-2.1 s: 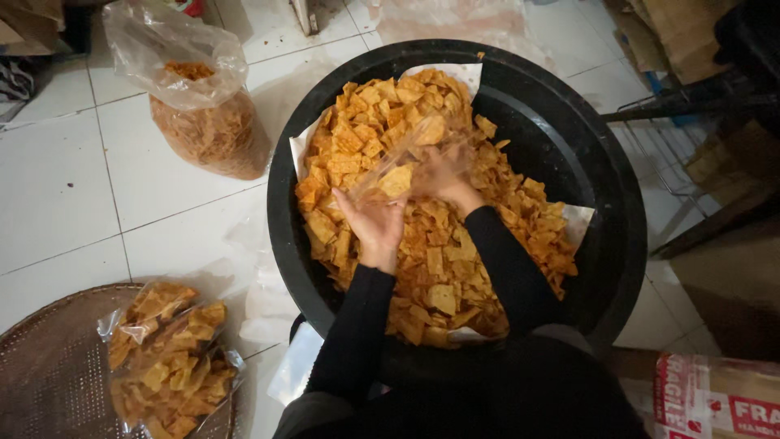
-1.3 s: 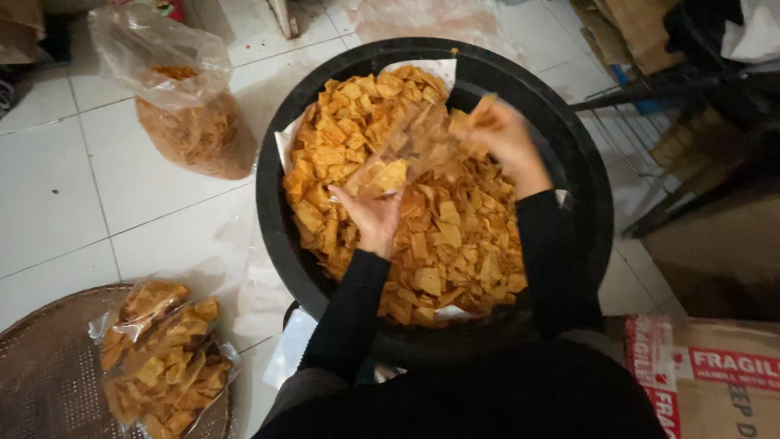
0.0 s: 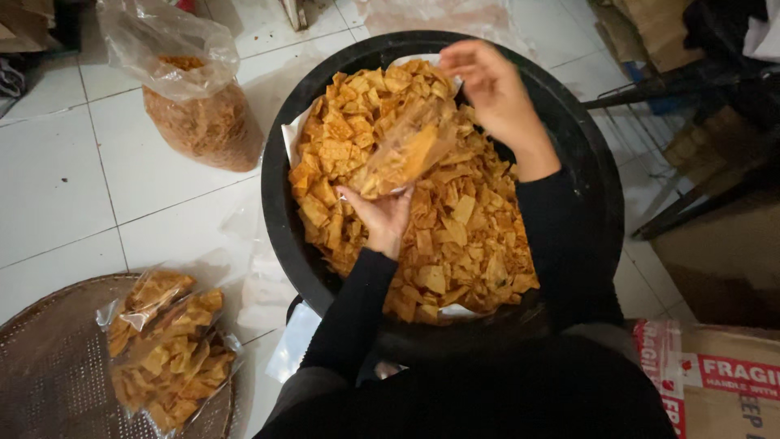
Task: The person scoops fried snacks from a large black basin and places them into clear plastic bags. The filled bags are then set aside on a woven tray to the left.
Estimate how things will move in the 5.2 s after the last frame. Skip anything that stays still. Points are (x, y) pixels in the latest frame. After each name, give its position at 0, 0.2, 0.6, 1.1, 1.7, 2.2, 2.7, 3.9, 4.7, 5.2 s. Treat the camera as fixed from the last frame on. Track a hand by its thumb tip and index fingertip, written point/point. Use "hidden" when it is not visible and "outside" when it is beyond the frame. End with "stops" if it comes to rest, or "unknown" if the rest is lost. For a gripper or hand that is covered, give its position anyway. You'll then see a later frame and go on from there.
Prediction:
clear plastic bag filled with chips: (405, 151) (398, 147) (406, 153) (417, 199) (413, 202) (427, 213) (404, 211) (390, 195) (402, 187) (389, 176)
left hand: (336, 188)/(372, 162) (333, 189)/(366, 161) (331, 184)/(370, 153) (340, 228)/(377, 199) (332, 239)/(371, 196) (337, 233)/(378, 193) (322, 197)/(368, 165) (379, 183)/(384, 171) (389, 174)/(402, 164) (374, 176)/(385, 167)
right hand: (470, 83)/(447, 61) (468, 85)/(465, 103) (410, 191)/(414, 174) (479, 188)/(497, 145) (494, 202)/(490, 167) (496, 202)/(506, 186) (452, 266)/(457, 229) (443, 234)/(448, 215) (448, 236)/(441, 219) (447, 232)/(455, 223)

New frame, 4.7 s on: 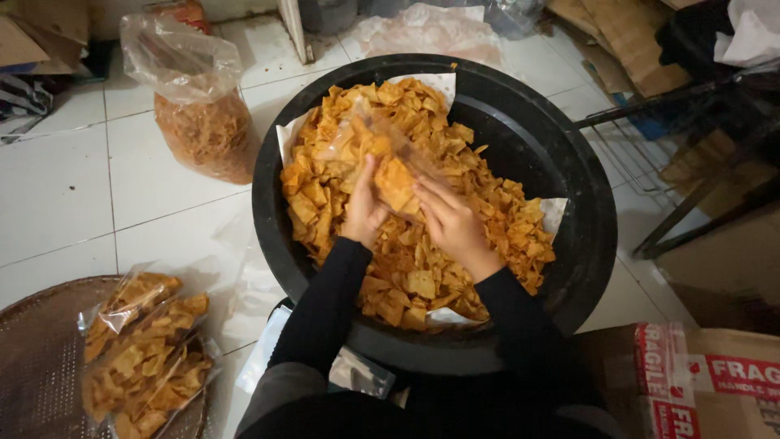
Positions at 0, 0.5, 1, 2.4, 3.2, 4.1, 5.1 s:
clear plastic bag filled with chips: (380, 165) (371, 163) (399, 182) (383, 173) (390, 179) (390, 177) (373, 164)
left hand: (370, 159)/(385, 153) (355, 160)/(368, 156) (400, 178)/(413, 172) (371, 169)/(384, 160) (400, 179)/(413, 173) (375, 171)/(401, 165) (356, 162)/(372, 156)
right hand: (424, 205)/(416, 187) (423, 202)/(430, 193) (443, 195)/(436, 183) (456, 186)/(468, 177) (451, 190)/(455, 183) (445, 197)/(446, 176) (413, 243)/(435, 201)

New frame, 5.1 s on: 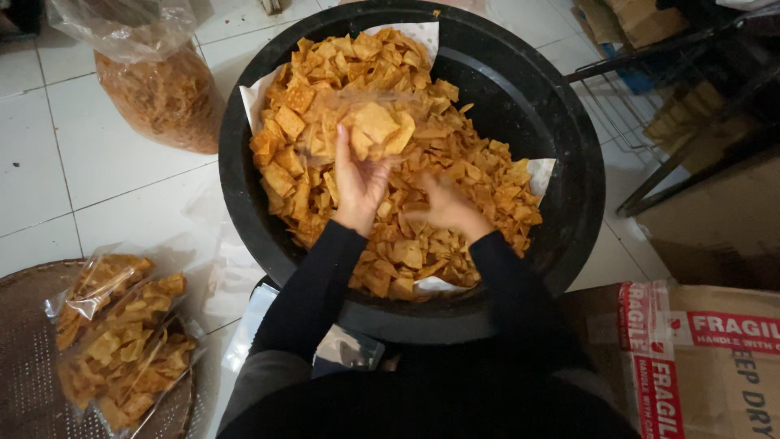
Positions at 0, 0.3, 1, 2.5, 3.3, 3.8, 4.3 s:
clear plastic bag filled with chips: (360, 128) (359, 129) (383, 145) (391, 148) (379, 139) stops
left hand: (340, 127)/(357, 119) (341, 131)/(358, 119) (385, 148)/(400, 142) (397, 150)/(412, 146) (362, 135)/(380, 127) (371, 137)/(393, 130) (379, 145)/(405, 138)
right hand: (405, 214)/(426, 168) (420, 200)/(417, 186) (444, 159)/(442, 150) (444, 170)/(439, 164) (412, 199)/(410, 186) (461, 158)/(463, 153) (415, 175)/(419, 167)

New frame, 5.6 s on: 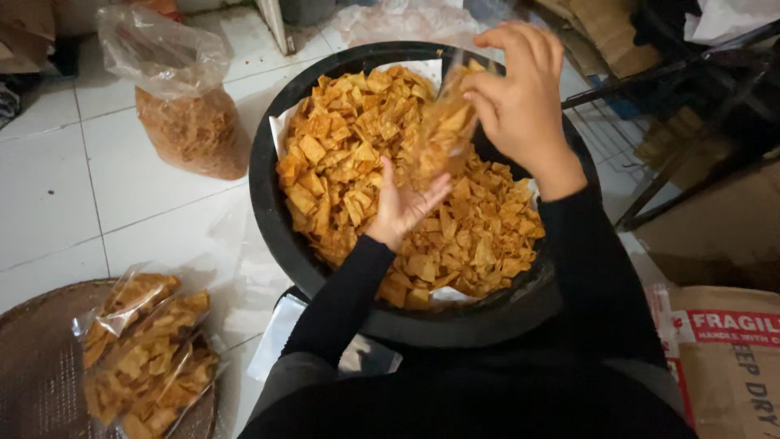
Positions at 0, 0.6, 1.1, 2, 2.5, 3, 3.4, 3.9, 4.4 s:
clear plastic bag filled with chips: (447, 122) (149, 208) (52, 384) (138, 438) stops
left hand: (380, 154)/(426, 165) (106, 207)/(137, 181) (11, 405)/(26, 374) (148, 381)/(103, 397) (274, 323)/(265, 320) (255, 332)/(257, 319) (256, 328)/(258, 326) (225, 371)/(222, 362) (216, 316)/(220, 306)
right hand: (472, 92)/(475, 96) (416, 164)/(420, 145) (419, 195)/(424, 183) (421, 197)/(423, 182) (420, 199)/(424, 183) (416, 198)/(421, 185) stops

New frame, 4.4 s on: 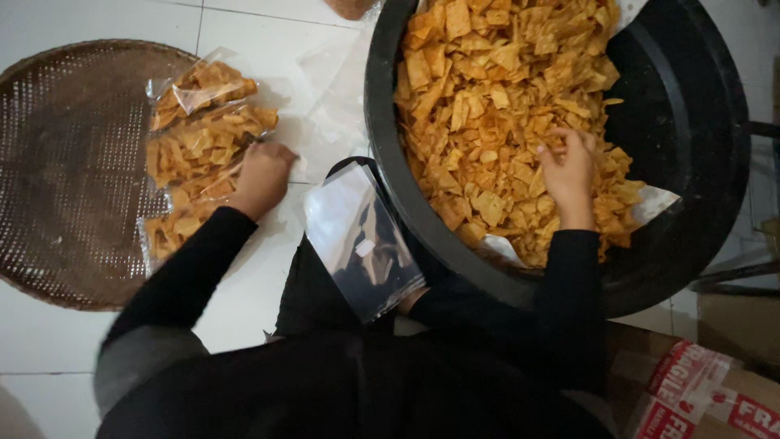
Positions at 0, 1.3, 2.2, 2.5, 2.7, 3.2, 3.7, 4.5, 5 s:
clear plastic bag: (363, 241) (374, 264) (377, 265) (316, 158) outside (569, 27) (540, 52) (670, 178) (593, 151)
left hand: (289, 166)/(295, 159) (342, 238)/(321, 199) (312, 210)/(317, 211) (261, 132)/(270, 106) outside (536, 69)/(553, 84) (587, 106)/(571, 84) (605, 252)/(651, 240) (611, 151)/(598, 103)
right hand: (541, 147)/(553, 135) (548, 156)/(565, 139) (550, 159)/(565, 141) (555, 156)/(567, 142) (560, 159)/(578, 142) (607, 145)/(614, 135) (582, 153)/(585, 128) (713, 156)/(732, 143) (598, 124)/(618, 92)

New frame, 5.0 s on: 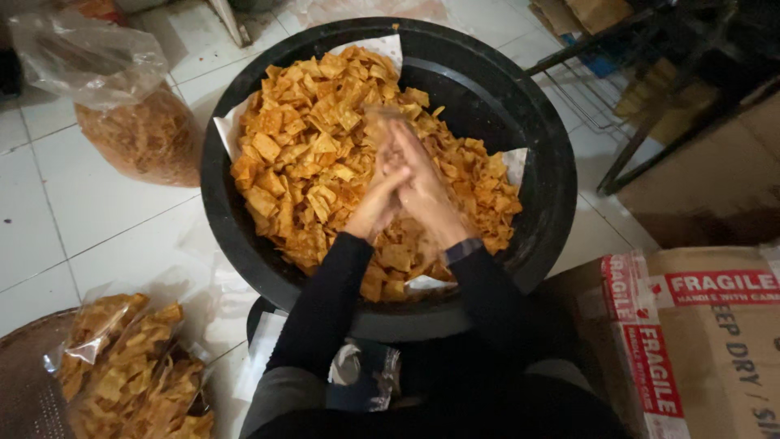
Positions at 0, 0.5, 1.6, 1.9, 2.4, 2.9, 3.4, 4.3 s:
clear plastic bag: (408, 171) (356, 144) (379, 132) (377, 133) (385, 135) (389, 136) (384, 140) (378, 122)
left hand: (406, 169)/(389, 138) (286, 145)/(274, 147) (308, 133)/(318, 148) (309, 131)/(316, 143) (316, 135)/(323, 149) (316, 136)/(327, 149) (313, 139)/(331, 153) (306, 144)/(335, 148)
right hand: (387, 157)/(389, 128) (451, 141)/(442, 134) (440, 135)/(436, 143) (433, 133)/(426, 132) (433, 132)/(437, 136) (440, 194)/(431, 157) (442, 189)/(429, 159) (475, 42)/(468, 7)

